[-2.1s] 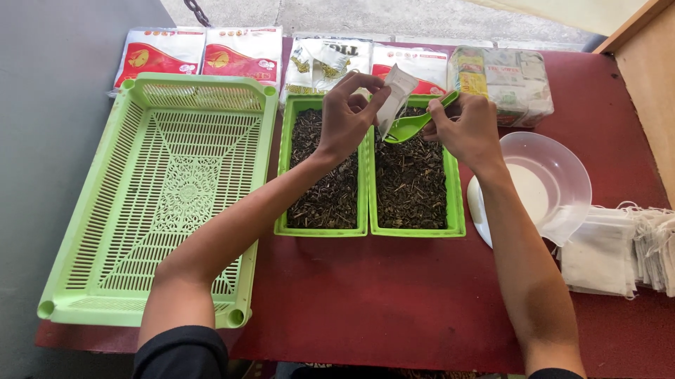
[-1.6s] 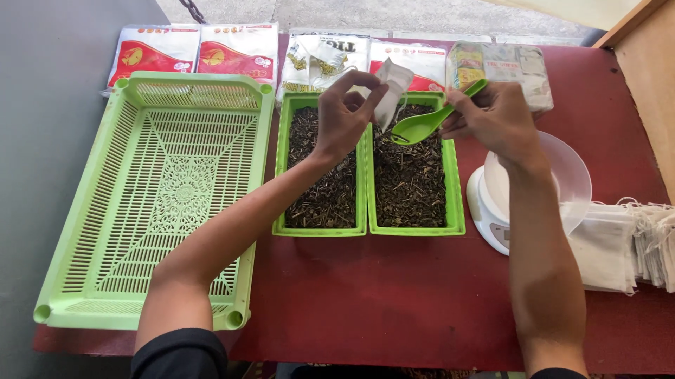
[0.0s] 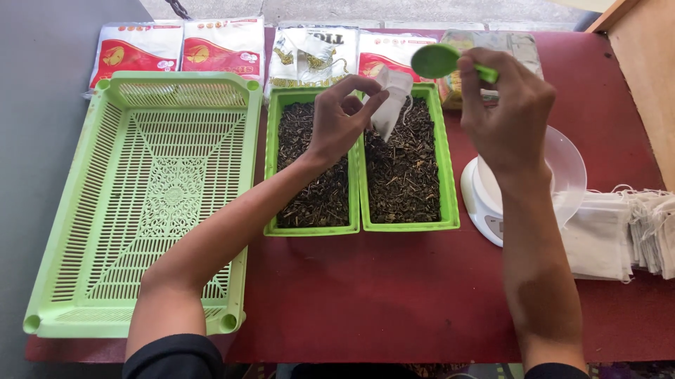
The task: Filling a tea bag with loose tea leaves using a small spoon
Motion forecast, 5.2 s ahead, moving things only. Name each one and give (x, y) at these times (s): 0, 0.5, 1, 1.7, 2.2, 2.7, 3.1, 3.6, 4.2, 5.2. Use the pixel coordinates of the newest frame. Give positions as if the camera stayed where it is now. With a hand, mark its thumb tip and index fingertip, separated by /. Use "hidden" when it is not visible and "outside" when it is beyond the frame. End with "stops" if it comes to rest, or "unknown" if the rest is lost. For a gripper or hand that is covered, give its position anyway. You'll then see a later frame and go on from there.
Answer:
green plastic spoon: (448, 64) (429, 110) (414, 114) (463, 86) (479, 72) (463, 72) (444, 77) (434, 82) (435, 97) (428, 130)
left hand: (387, 98)/(382, 93) (380, 91)/(378, 86) (380, 89)/(378, 86) (381, 96)/(376, 92) (388, 104)/(383, 96) (391, 107)/(386, 105) (392, 107)/(385, 105) (391, 107)/(386, 104) (376, 92)/(374, 88) (376, 90)/(374, 86)
right hand: (463, 58)/(464, 59) (429, 92)/(445, 106) (422, 97)/(424, 106) (486, 59)/(476, 83) (507, 42)/(491, 84) (491, 48)/(482, 66) (467, 63)/(469, 72) (450, 76)/(453, 78) (439, 81)/(447, 83) (433, 105)/(450, 125)

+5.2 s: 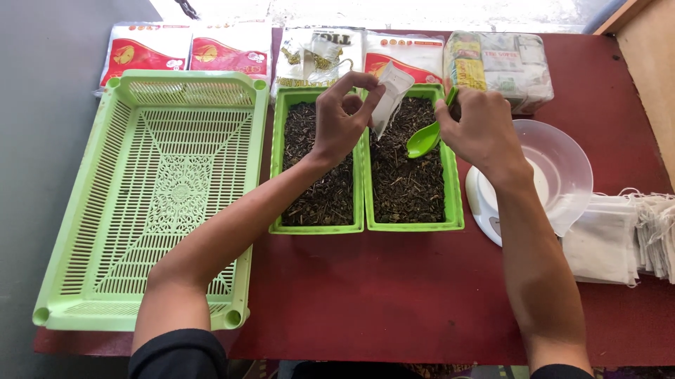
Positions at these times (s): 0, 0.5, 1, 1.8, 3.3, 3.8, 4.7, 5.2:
white drawstring tea bag: (389, 97) (390, 98) (390, 98) (390, 99) (391, 99) (395, 108) (399, 119) (400, 117)
green plastic spoon: (433, 130) (436, 145) (422, 144) (428, 136) (428, 123) (471, 86) (457, 77) (438, 80)
left hand: (382, 90)/(381, 85) (383, 90)/(380, 86) (382, 91)/(381, 85) (382, 91)/(381, 86) (382, 91)/(381, 87) (395, 104)/(389, 102) (401, 111)/(391, 111) (399, 108)/(390, 108)
right hand: (439, 105)/(456, 125) (440, 118)/(452, 143) (428, 117)/(433, 122) (428, 116)/(437, 132) (442, 89)/(439, 109) (494, 55)/(484, 79) (482, 51)/(473, 71) (453, 74)/(456, 79)

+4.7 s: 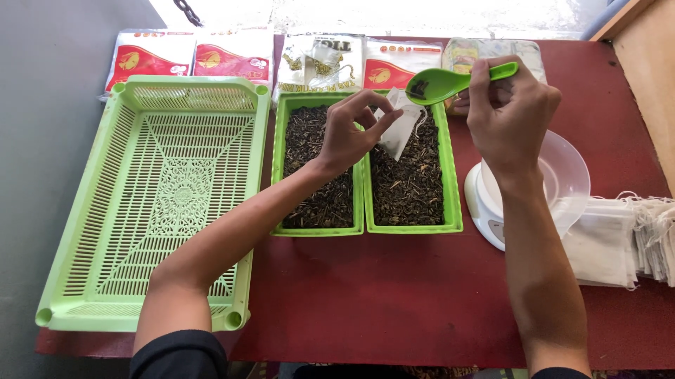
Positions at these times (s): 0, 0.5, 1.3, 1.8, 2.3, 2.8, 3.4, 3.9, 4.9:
white drawstring tea bag: (399, 123) (399, 121) (393, 109) (392, 110) (394, 110) (395, 108) (394, 106) (395, 113) (399, 117)
green plastic spoon: (455, 82) (436, 85) (435, 129) (429, 122) (424, 124) (424, 125) (426, 122) (465, 101) (441, 85)
left hand: (400, 115)/(391, 115) (398, 112)/(390, 112) (387, 103)/(382, 100) (388, 103)/(382, 101) (388, 103)/(383, 99) (389, 104)/(387, 102) (388, 103)/(385, 100) (394, 110)/(384, 109) (399, 114)/(390, 114)
right hand: (478, 57)/(470, 76) (451, 79)/(453, 84) (444, 104)/(460, 122) (432, 102)/(442, 126) (430, 101)/(428, 119) (427, 106)/(433, 115) (432, 101)/(435, 111) (475, 72)/(474, 93) (455, 77)/(458, 82)

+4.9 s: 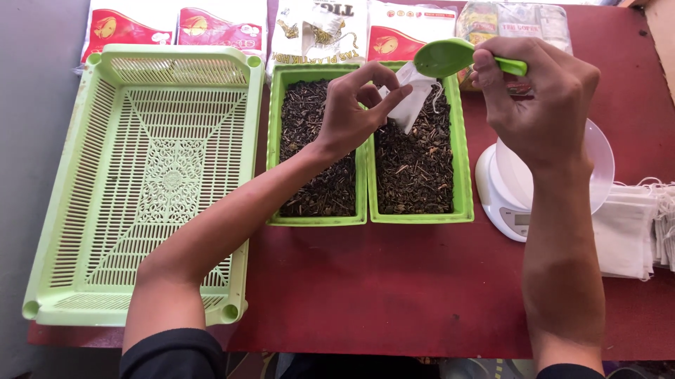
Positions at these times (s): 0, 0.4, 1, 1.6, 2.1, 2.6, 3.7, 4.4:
white drawstring tea bag: (409, 96) (413, 94) (403, 85) (400, 85) (398, 81) (408, 91) (395, 89) (417, 71)
green plastic spoon: (462, 59) (478, 44) (452, 84) (431, 92) (437, 97) (493, 61) (431, 119) (431, 123)
left hand: (409, 93)/(399, 92) (408, 90)/(399, 88) (396, 81)/(395, 71) (397, 77)/(389, 74) (395, 77)/(383, 73) (403, 84)/(397, 78) (381, 70)/(388, 60) (380, 55)/(404, 60)
right hand: (480, 49)/(482, 55) (495, 38)/(497, 37) (457, 59)/(465, 65) (436, 76)/(442, 78) (443, 73)/(446, 83) (518, 30)/(505, 54) (439, 92)/(453, 85) (416, 90)/(422, 89)

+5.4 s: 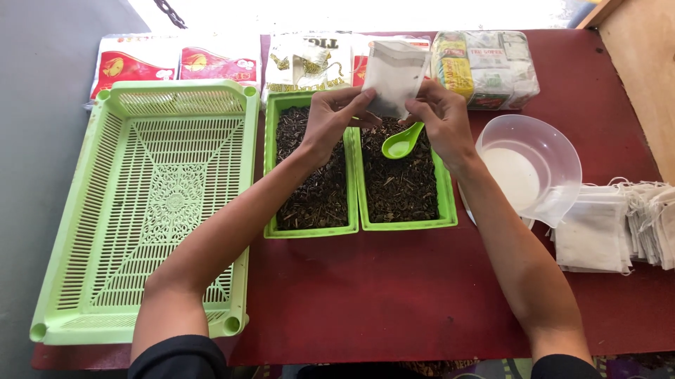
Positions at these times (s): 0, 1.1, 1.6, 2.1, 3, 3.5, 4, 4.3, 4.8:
left hand: (375, 92)/(377, 86) (381, 100)/(378, 89) (384, 108)/(380, 103) (378, 98)/(372, 95) (371, 93)/(370, 92) (381, 99)/(378, 97) (382, 103)/(377, 100) (385, 107)/(380, 106) (378, 98)/(378, 97)
right hand: (404, 98)/(400, 92) (396, 106)/(399, 100) (401, 101)/(405, 100) (406, 95)/(407, 90) (399, 101)/(404, 87) (390, 110)/(398, 100) (403, 97)/(403, 98) (400, 101)/(401, 100) (401, 104)/(405, 104)

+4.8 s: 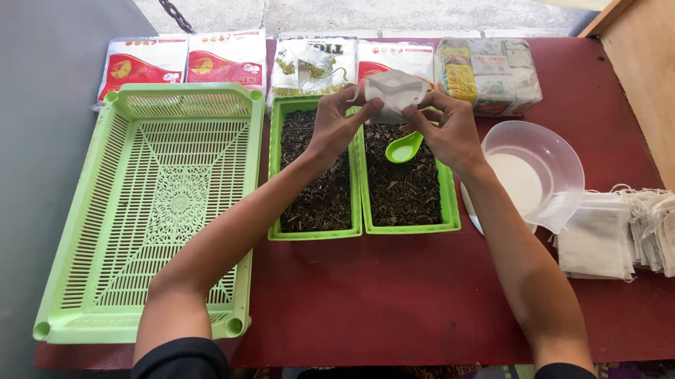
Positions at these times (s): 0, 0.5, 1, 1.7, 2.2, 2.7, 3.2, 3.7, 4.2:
white drawstring tea bag: (394, 95) (402, 86) (410, 90) (403, 90) (412, 113) (390, 112) (402, 110) (396, 96) (391, 90)
left hand: (382, 102)/(382, 101) (390, 113)/(387, 94) (392, 116)/(387, 95) (399, 121)/(390, 106) (393, 123)/(394, 106) (383, 117)/(382, 103) (391, 132)/(390, 110) (392, 120)/(385, 104) (391, 121)/(387, 104)
right hand: (405, 108)/(409, 108) (415, 99)/(416, 101) (395, 115)/(401, 103) (396, 115)/(400, 102) (400, 123)/(405, 108) (385, 130)/(388, 116) (393, 117)/(399, 104) (393, 120)/(394, 104) (401, 115)/(401, 108)

